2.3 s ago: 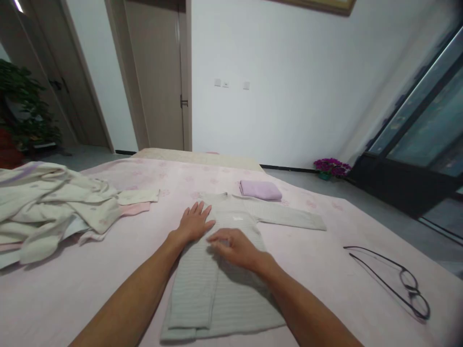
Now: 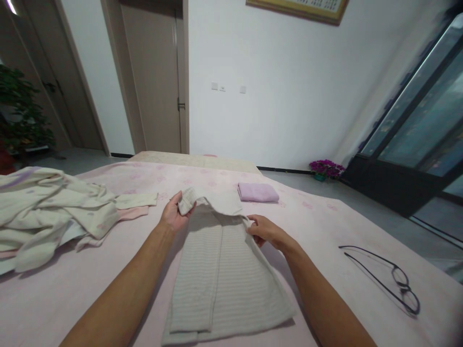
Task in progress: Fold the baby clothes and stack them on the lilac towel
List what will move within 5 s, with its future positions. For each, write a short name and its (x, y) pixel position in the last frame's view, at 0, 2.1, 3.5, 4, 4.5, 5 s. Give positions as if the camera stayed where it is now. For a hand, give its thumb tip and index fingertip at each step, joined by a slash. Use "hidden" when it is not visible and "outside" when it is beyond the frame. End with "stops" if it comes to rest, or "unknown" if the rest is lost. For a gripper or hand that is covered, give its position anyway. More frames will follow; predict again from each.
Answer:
grey ribbed baby shirt: (224, 267) (214, 254) (215, 262) (216, 265) (217, 263) (214, 242)
right hand: (246, 234)/(241, 221) (231, 201)/(229, 195) (237, 336)/(222, 288) (254, 291)/(242, 287) (248, 292)/(237, 279) (242, 234)/(235, 234)

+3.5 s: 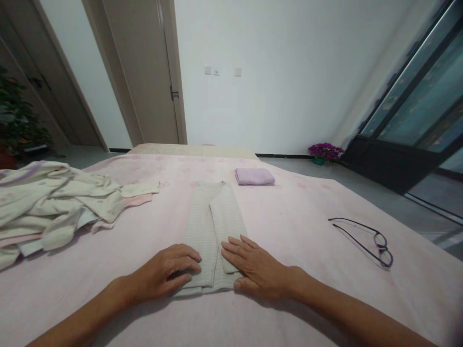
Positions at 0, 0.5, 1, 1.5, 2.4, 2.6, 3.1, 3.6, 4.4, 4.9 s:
grey ribbed baby shirt: (214, 233) (216, 237) (217, 235) (213, 219) (213, 218) (213, 218) (209, 214) (209, 210) stops
left hand: (189, 274)/(201, 273) (179, 261)/(190, 260) (185, 253)/(194, 254) (190, 214)/(194, 217) (177, 242)/(192, 214) (181, 244)/(193, 214) (179, 215)/(180, 225) (188, 220)/(189, 213) (189, 204)/(182, 197) (196, 199)/(192, 195)
right hand: (235, 286)/(221, 253) (250, 255)/(239, 253) (244, 256)/(235, 246) (238, 210)/(232, 212) (243, 224)/(233, 209) (243, 224)/(233, 209) (242, 226)/(231, 213) (233, 213)/(228, 209) (232, 203)/(230, 192) (227, 209)/(227, 197)

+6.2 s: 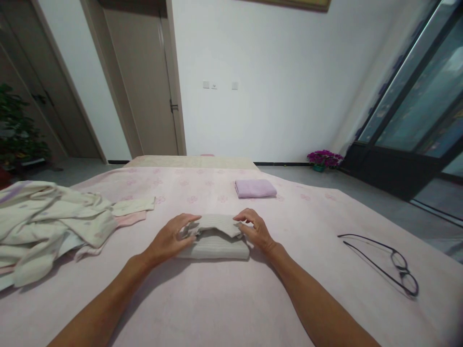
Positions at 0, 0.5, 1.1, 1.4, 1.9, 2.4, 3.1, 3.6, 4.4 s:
grey ribbed baby shirt: (215, 237) (215, 237) (213, 230) (210, 220) (252, 154) (251, 180) (259, 183) stops
cream printed baby shirt with lilac collar: (43, 216) (43, 216) (43, 216) (43, 216) (43, 216) (43, 216) (43, 216) (43, 216) (34, 214)
left hand: (187, 234)/(199, 222) (195, 249)/(201, 243) (198, 244)/(205, 241) (177, 226)/(178, 211) (191, 230)/(196, 224) (193, 231)/(198, 233) (191, 230)/(196, 232) (128, 216)/(132, 205) (60, 182)/(57, 185)
right hand: (241, 225)/(235, 221) (240, 238)/(230, 237) (210, 255)/(206, 232) (226, 218)/(221, 216) (262, 164)/(259, 156) (262, 187)/(257, 181) (246, 202)/(244, 187) (235, 231)/(234, 218) (236, 230)/(235, 219)

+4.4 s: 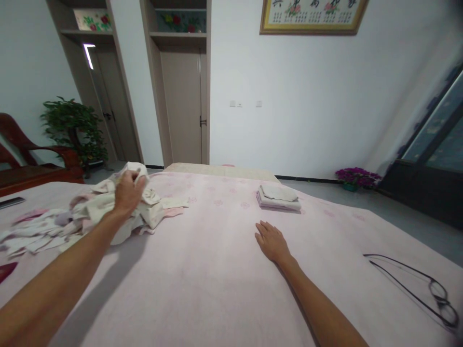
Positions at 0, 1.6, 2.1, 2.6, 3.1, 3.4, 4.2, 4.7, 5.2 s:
cream printed baby shirt with lilac collar: (127, 198) (202, 247) (214, 217) (220, 235) (218, 230) (226, 230) (218, 235) (231, 270) (232, 261)
left hand: (147, 178)/(144, 180) (196, 234)/(199, 222) (184, 181)/(187, 188) (230, 211)/(231, 184) (233, 195)/(230, 195) (231, 198)/(232, 198) (189, 161)/(185, 163) (204, 212)/(202, 215) (214, 213)/(216, 210)

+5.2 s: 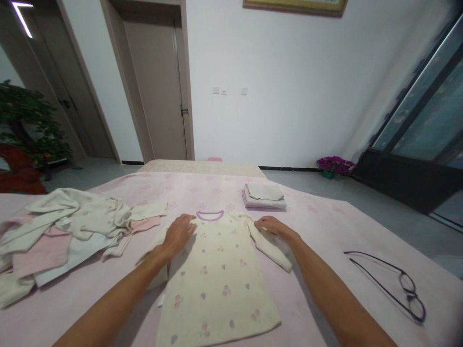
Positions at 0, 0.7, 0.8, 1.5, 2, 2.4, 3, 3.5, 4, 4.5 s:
left hand: (193, 224)/(196, 218) (214, 246)/(215, 231) (214, 246)/(215, 231) (152, 247)/(153, 235) (134, 239)/(143, 236) (181, 231)/(183, 226) (190, 213)/(188, 216) (212, 222)/(213, 212) (186, 219)/(189, 215) (135, 221)/(146, 215)

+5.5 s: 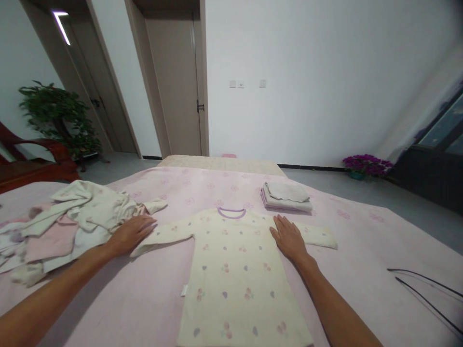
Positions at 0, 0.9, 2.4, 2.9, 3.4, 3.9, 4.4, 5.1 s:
left hand: (151, 228)/(157, 224) (178, 218)/(180, 214) (234, 236)/(230, 220) (218, 220)/(213, 210) (221, 252)/(216, 234) (225, 276)/(223, 254) (211, 301)/(213, 270) (210, 302)/(214, 274)

